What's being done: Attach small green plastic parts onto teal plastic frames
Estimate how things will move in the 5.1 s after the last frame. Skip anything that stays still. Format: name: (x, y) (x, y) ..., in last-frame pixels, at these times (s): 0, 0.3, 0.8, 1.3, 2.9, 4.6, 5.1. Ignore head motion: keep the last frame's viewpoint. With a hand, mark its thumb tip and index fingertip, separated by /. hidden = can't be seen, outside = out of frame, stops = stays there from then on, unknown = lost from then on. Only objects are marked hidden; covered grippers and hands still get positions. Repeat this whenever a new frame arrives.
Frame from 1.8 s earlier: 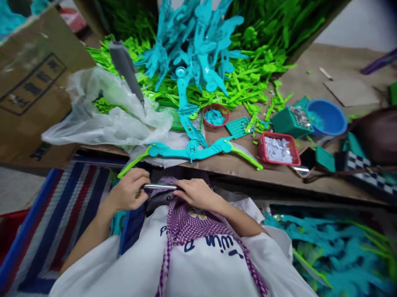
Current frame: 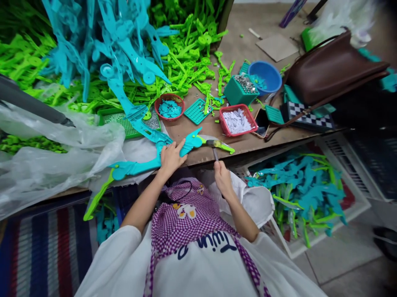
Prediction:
small metal hammer: (215, 154) (213, 152) (237, 143) (176, 164) (139, 176) (25, 222) (20, 209)
teal bow frame with green arms: (163, 157) (161, 156) (165, 155) (169, 159) (169, 161) (172, 155) (172, 155)
left hand: (185, 153)/(184, 139) (185, 154)/(184, 139) (190, 153)/(188, 137) (115, 195)/(102, 191) (108, 197)/(114, 203) (34, 225)/(40, 227) (27, 213)/(32, 213)
right hand: (215, 161)/(213, 167) (215, 159)/(214, 165) (232, 149)/(228, 157) (178, 169)/(182, 176) (140, 183)/(150, 180) (149, 196)/(149, 198) (143, 197)/(141, 199)

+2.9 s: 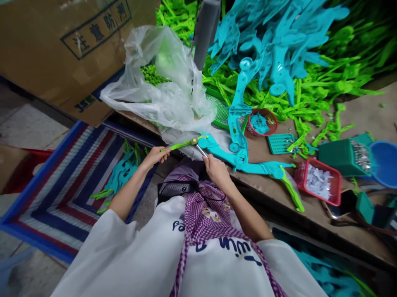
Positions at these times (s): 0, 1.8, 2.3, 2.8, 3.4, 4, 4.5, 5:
small metal hammer: (202, 153) (120, 123) (123, 112) hidden hidden hidden hidden hidden
teal bow frame with green arms: (240, 162) (244, 159) (244, 159) (244, 159) (246, 157) (246, 159) (253, 153) (244, 149)
left hand: (172, 149)/(168, 156) (121, 128)/(122, 133) (124, 118)/(125, 120) (130, 110)/(122, 105) (185, 145)/(184, 136) (181, 146)/(183, 139) (243, 156)/(247, 148) (237, 154)/(235, 144)
right hand: (201, 159)/(205, 162) (209, 175)/(201, 175) (205, 172)/(198, 171) (224, 173)/(217, 170) (251, 171)/(250, 160) (253, 166)/(247, 159) (269, 163)/(272, 147) (257, 156)/(251, 149)

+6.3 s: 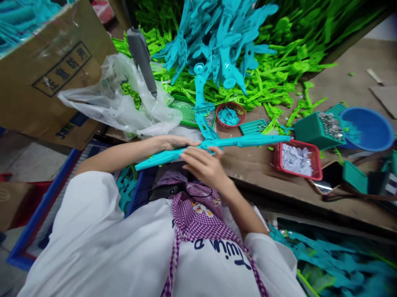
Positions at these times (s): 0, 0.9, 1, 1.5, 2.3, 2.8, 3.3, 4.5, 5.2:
teal bow frame with green arms: (208, 146) (197, 162) (199, 165) (186, 167) (150, 181) (154, 173) (137, 175) (112, 194) hidden
left hand: (198, 145)/(194, 155) (184, 169)/(180, 162) (184, 170)/(181, 163) (175, 169)/(176, 163) (148, 183)/(149, 176) (147, 177)/(149, 171) (133, 182)/(134, 177) (132, 179)/(132, 178) (203, 120)/(187, 106)
right hand: (189, 166)/(181, 156) (303, 158)/(327, 151) (307, 153)/(322, 146) (303, 162)/(290, 165) (231, 166)/(232, 171) (236, 164)/(235, 165) (201, 155)/(201, 153) (183, 172)/(181, 171) (218, 171)/(214, 169)

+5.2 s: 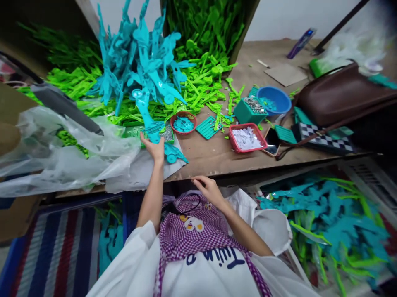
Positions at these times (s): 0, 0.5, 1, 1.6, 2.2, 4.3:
teal plastic frame: (154, 130) (166, 158) (177, 162) (193, 161) (189, 168) (183, 169)
left hand: (163, 139)/(142, 132) (172, 170)/(156, 160) (178, 176)/(170, 160) (181, 152)/(179, 148) (151, 168)/(148, 172) (70, 136)/(62, 138)
right hand: (194, 181)/(190, 181) (178, 140)/(188, 126) (183, 156)/(182, 153) (192, 157)/(189, 157) (188, 160)/(185, 156) (149, 169)/(144, 171)

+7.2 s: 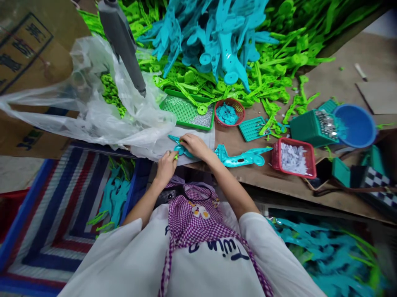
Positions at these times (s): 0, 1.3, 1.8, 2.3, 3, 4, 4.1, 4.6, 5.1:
teal plastic frame: (220, 156) (223, 157) (212, 156) (209, 157) (210, 156) outside outside (363, 98) (346, 105)
handful of small green parts: (176, 156) (215, 146) hidden hidden hidden (191, 152) (191, 154) stops
left hand: (175, 158)/(179, 153) (223, 146)/(224, 145) (235, 162)/(234, 161) (234, 161)/(234, 162) (235, 158)/(236, 158) (196, 151)/(195, 149) stops
right hand: (180, 144)/(179, 143) (238, 153)/(236, 152) (264, 164)/(260, 159) (254, 155)/(250, 154) (244, 167)/(250, 150) outside outside (375, 89)/outside (364, 98)/(371, 107)

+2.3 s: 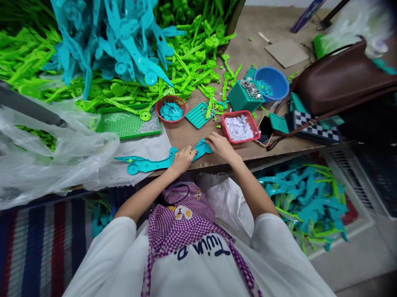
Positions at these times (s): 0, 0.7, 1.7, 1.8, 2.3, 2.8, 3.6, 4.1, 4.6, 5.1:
teal plastic frame: (172, 158) (172, 157) (288, 45) (271, 41) (256, 65) (248, 74) (249, 47) (230, 65) stops
handful of small green parts: hidden hidden (146, 165) (148, 166) (151, 165) (152, 165) (153, 164) (152, 165) (154, 167) (149, 169)
teal plastic frame: hidden hidden hidden hidden hidden hidden hidden hidden (118, 43) (121, 53)
left hand: (193, 153)/(194, 154) (192, 151)/(194, 150) (150, 161)/(150, 159) (152, 162)/(152, 160) (153, 162)/(154, 159) (153, 162)/(154, 159) (153, 162)/(154, 159) stops
right hand: (206, 141)/(204, 141) (202, 155)/(201, 138) (304, 82)/(296, 97) (293, 56)/(297, 67) (254, 57)/(272, 56) (251, 67)/(261, 71) (230, 52)/(240, 34) (191, 129)/(185, 124) (113, 142)/(107, 136) (141, 67)/(151, 68)

